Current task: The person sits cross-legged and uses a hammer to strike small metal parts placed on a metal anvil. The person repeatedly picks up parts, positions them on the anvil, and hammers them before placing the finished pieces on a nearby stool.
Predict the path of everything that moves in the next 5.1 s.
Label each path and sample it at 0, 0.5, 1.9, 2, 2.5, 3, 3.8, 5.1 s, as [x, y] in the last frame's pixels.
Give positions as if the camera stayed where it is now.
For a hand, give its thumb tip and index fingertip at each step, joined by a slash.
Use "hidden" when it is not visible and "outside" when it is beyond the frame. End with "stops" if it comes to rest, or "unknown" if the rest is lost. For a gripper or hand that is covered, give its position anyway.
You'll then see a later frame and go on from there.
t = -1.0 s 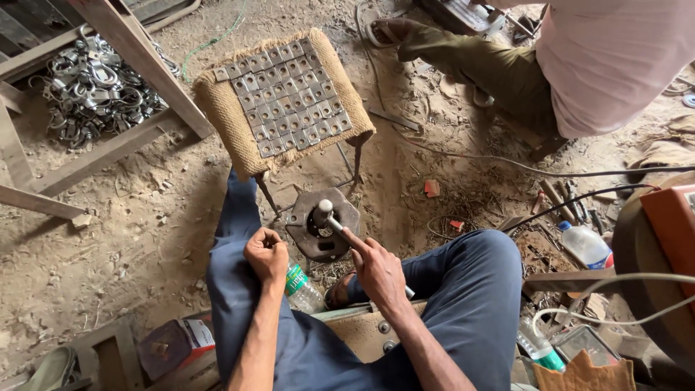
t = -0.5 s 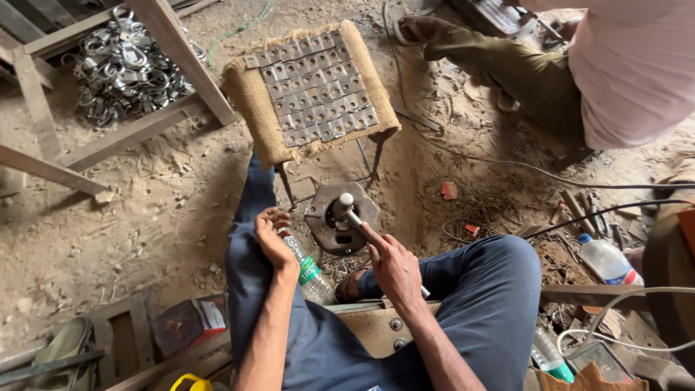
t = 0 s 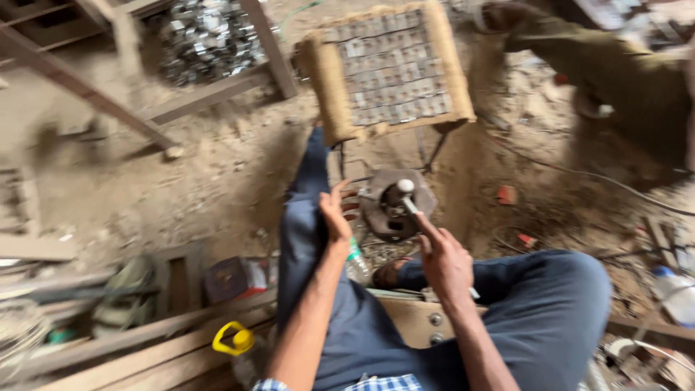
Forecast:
small square metal plate with hole: hidden hidden [343, 193] [342, 193] hidden hidden [327, 58] [328, 60]
left hand: [322, 192]/[349, 180] [358, 189]/[352, 179] [356, 191]/[347, 178] [355, 190]/[345, 179] [337, 190]/[344, 185] [336, 188]/[343, 196] [326, 59]/[321, 52] [312, 46]/[315, 46]
right hand: [420, 238]/[420, 210] [421, 238]/[421, 210] [422, 236]/[420, 213] [424, 234]/[417, 214] [400, 256]/[392, 230] [376, 285]/[380, 290] [365, 283]/[373, 280] [361, 285]/[375, 281]

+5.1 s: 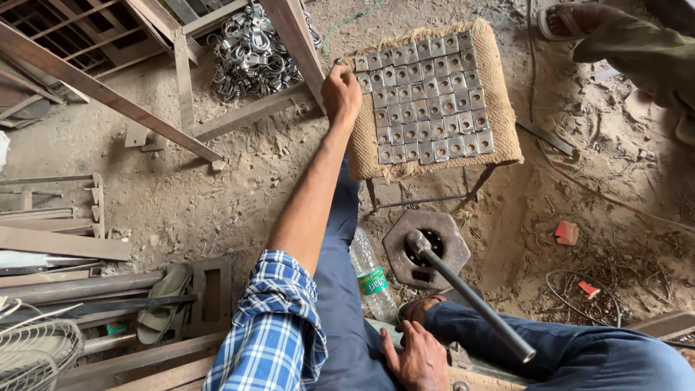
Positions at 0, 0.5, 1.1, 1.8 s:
left hand: [347, 69]/[351, 68] [351, 75]/[357, 73] [358, 65]/[354, 58] [362, 71]/[354, 59]

